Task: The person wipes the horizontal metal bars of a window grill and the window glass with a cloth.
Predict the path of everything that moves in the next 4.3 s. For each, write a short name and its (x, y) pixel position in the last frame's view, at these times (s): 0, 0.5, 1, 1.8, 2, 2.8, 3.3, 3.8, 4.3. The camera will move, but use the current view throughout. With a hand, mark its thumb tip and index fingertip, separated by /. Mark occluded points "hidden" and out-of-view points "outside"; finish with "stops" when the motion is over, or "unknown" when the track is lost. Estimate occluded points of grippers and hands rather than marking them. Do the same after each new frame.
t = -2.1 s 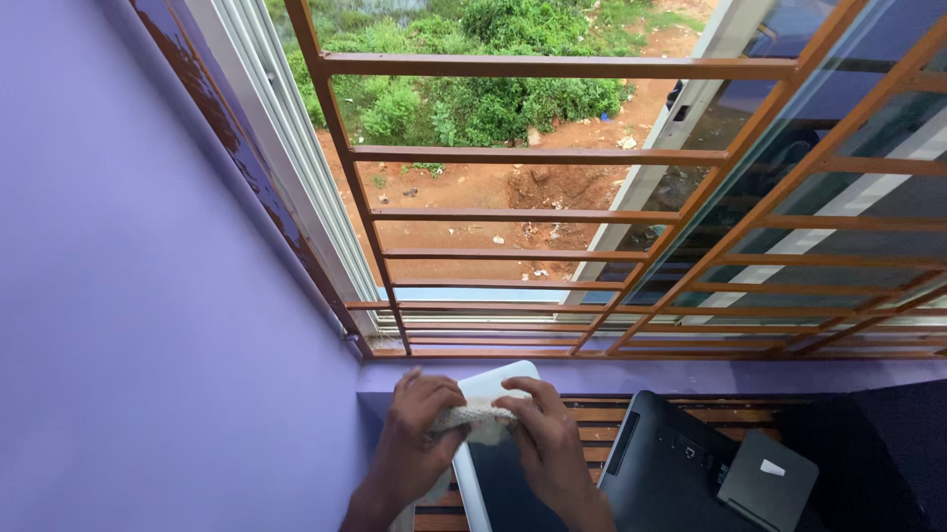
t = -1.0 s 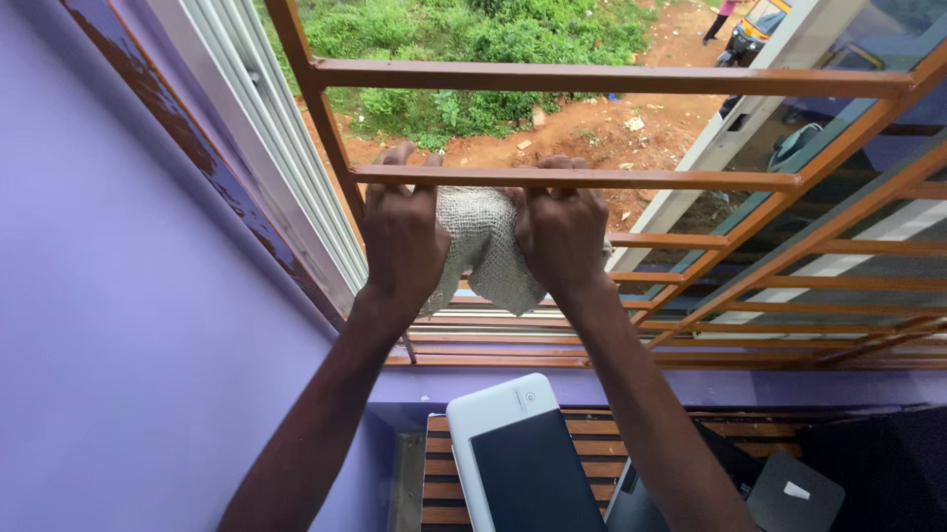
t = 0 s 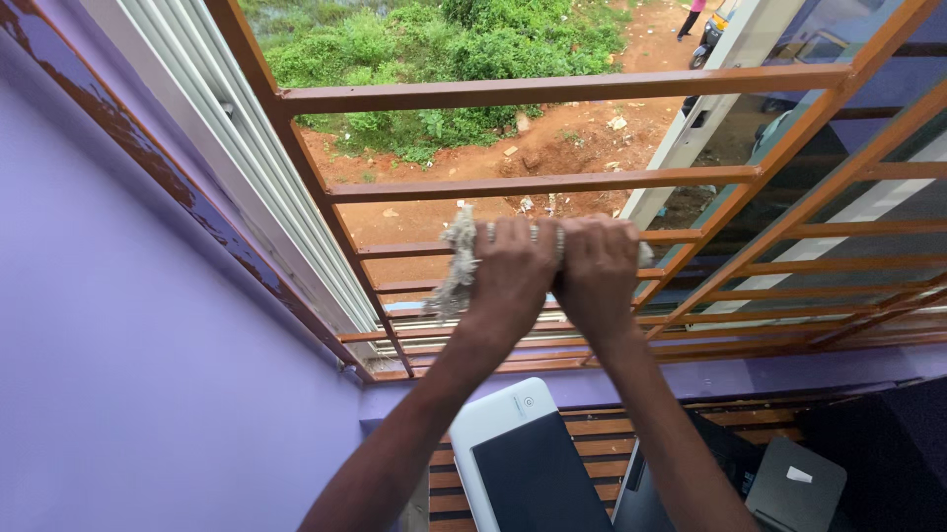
off-white woven cleaning cloth: (553, 254) (581, 243) (435, 251) (599, 244) (611, 244) (440, 250) (577, 243) (535, 242) (431, 249)
left hand: (535, 260)/(540, 231) (544, 253)/(550, 234) (420, 258)/(417, 247) (569, 261)/(571, 238) (582, 257)/(587, 241) (426, 268)/(421, 248) (555, 265)/(553, 241) (510, 263)/(511, 244) (422, 264)/(415, 246)
right hand: (550, 243)/(565, 223) (604, 230)/(614, 217) (448, 251)/(449, 221) (589, 246)/(608, 228) (607, 242)/(627, 228) (457, 248)/(463, 241) (582, 241)/(593, 227) (551, 243)/(559, 228) (453, 244)/(454, 240)

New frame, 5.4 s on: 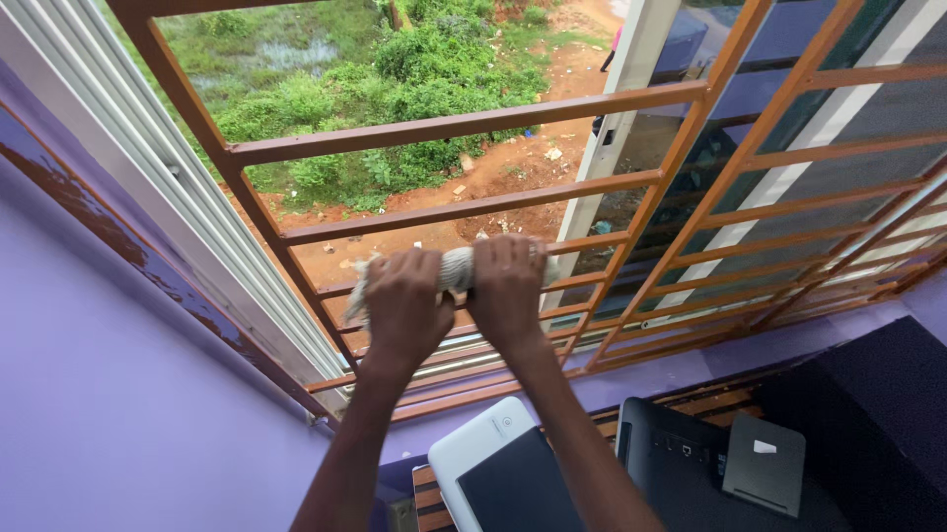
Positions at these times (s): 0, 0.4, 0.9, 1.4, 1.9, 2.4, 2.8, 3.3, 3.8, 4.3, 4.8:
off-white woven cleaning cloth: (456, 267) (390, 286) (405, 313) (414, 315) (546, 294) (465, 302) (428, 312) (533, 290) (494, 294) (435, 304) (472, 308)
left hand: (444, 294)/(437, 273) (358, 316)/(375, 277) (385, 341)/(388, 300) (398, 331)/(396, 309) (517, 314)/(516, 287) (448, 317)/(448, 300) (414, 321)/(411, 304) (515, 314)/(512, 293) (477, 306)/(472, 300) (424, 313)/(416, 307) (459, 320)/(454, 307)
right hand: (475, 271)/(480, 248) (423, 298)/(405, 268) (427, 319)/(413, 296) (429, 316)/(421, 294) (537, 285)/(561, 273) (482, 322)/(484, 284) (441, 306)/(444, 297) (533, 278)/(545, 271) (510, 290)/(512, 276) (453, 304)/(454, 290) (485, 304)/(491, 295)

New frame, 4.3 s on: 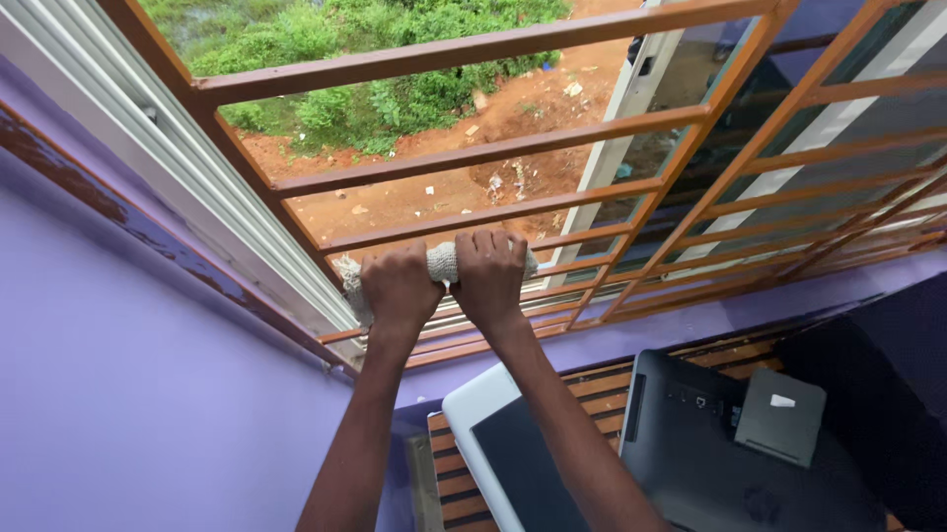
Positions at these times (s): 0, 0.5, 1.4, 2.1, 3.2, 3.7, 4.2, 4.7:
off-white woven cleaning cloth: (441, 265) (480, 270) (403, 273) (558, 253) (509, 259) (522, 260) (409, 279) (527, 262)
left hand: (429, 274)/(421, 268) (466, 282)/(462, 268) (402, 278)/(392, 267) (537, 273)/(537, 255) (486, 276)/(486, 254) (494, 275)/(497, 260) (408, 284)/(397, 273) (505, 270)/(506, 256)
right hand: (460, 266)/(461, 251) (493, 266)/(500, 257) (415, 272)/(420, 260) (557, 239)/(573, 234) (519, 252)/(524, 243) (538, 251)/(546, 238) (423, 274)/(425, 262) (539, 251)/(544, 243)

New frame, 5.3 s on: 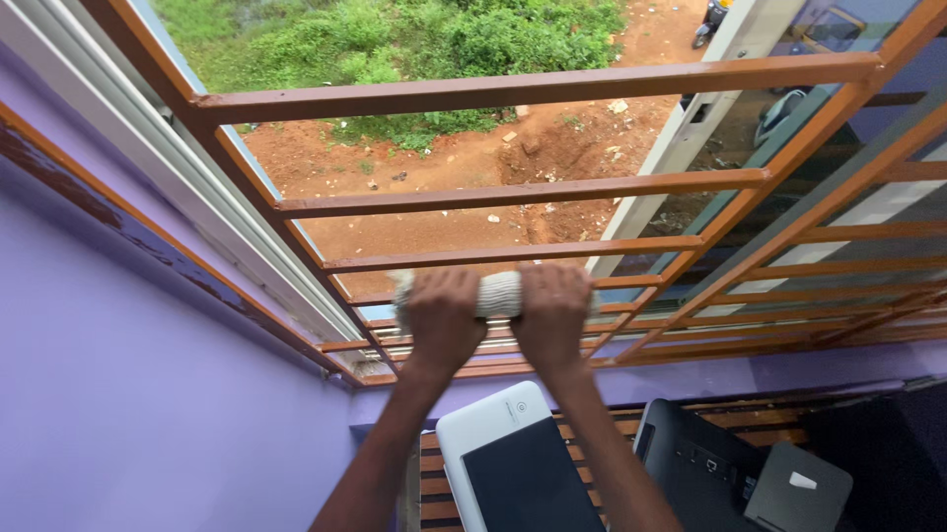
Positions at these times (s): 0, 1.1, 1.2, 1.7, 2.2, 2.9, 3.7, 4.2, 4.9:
off-white woven cleaning cloth: (499, 294) (448, 315) (451, 315) (568, 310) (516, 316) (467, 314) (534, 313) (447, 315) (459, 320)
left hand: (471, 301)/(472, 290) (431, 335)/(432, 311) (433, 331)/(433, 308) (540, 321)/(543, 308) (491, 323)/(494, 316) (441, 322)/(444, 311) (505, 325)/(503, 320) (440, 319)/(431, 315) (456, 321)/(443, 320)
right hand: (521, 287)/(525, 271) (467, 325)/(463, 296) (471, 322)/(468, 297) (575, 304)/(586, 292) (541, 314)/(541, 304) (498, 316)/(493, 307) (562, 314)/(564, 300) (465, 319)/(468, 303) (481, 321)/(482, 309)

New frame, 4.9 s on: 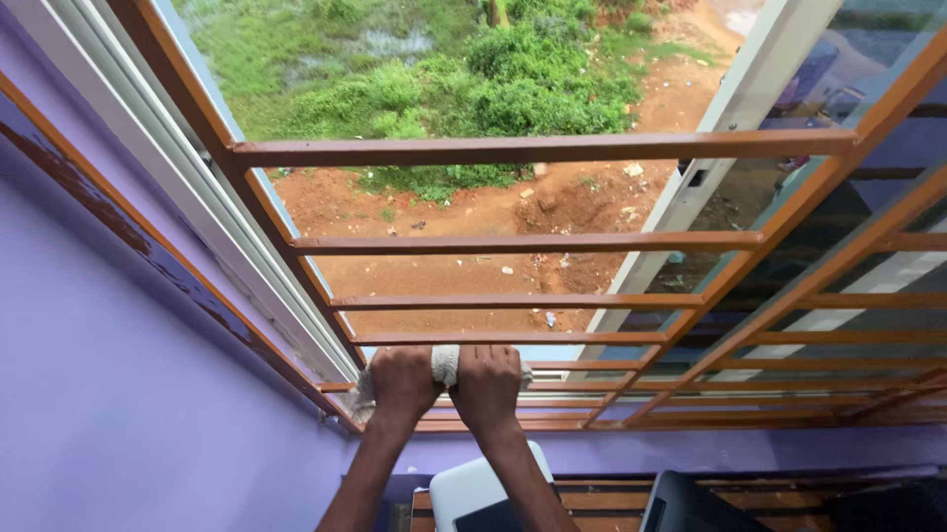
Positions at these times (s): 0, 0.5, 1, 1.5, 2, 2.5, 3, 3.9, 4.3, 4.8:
off-white woven cleaning cloth: (444, 365) (542, 359) (445, 364) (530, 369) (520, 365) (428, 364) (529, 367) (448, 381) (439, 381) (509, 381)
left hand: (441, 367)/(428, 364) (526, 360)/(522, 359) (438, 358)/(427, 362) (508, 369)/(505, 369) (497, 370)/(493, 367) (424, 361)/(413, 359) (510, 371)/(505, 365) (421, 387)/(423, 365) (412, 394)/(416, 372) (489, 389)/(489, 368)
right hand: (465, 367)/(467, 355) (549, 352)/(561, 344) (472, 366)/(474, 356) (550, 361)/(559, 365) (539, 357)/(546, 355) (456, 367)/(453, 353) (545, 366)/(550, 354) (482, 385)/(469, 363) (461, 395)/(454, 363) (533, 384)/(532, 379)

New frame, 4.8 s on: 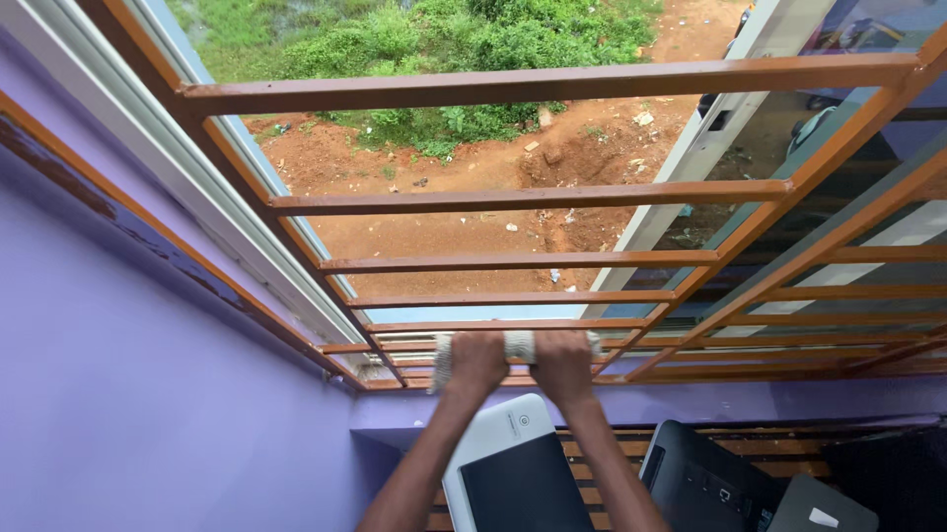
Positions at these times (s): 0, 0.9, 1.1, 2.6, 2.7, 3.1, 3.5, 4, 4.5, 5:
off-white woven cleaning cloth: (518, 347) (440, 346) (459, 349) (474, 347) (515, 352) (539, 348) (442, 348) (481, 350) (536, 349) (443, 351)
left hand: (497, 354)/(498, 334) (430, 348)/(424, 348) (439, 348)/(437, 350) (455, 349)/(453, 350) (492, 355)/(493, 354) (516, 354)/(516, 351) (428, 349)/(425, 350) (459, 348)/(458, 350) (515, 355)/(515, 354) (430, 351)/(424, 352)
right hand: (543, 350)/(542, 345) (467, 348)/(465, 341) (488, 348)/(484, 343) (503, 353)/(498, 346) (535, 354)/(535, 343) (561, 349)/(565, 339) (473, 354)/(469, 347) (509, 353)/(503, 347) (561, 352)/(562, 341) (466, 361)/(464, 347)

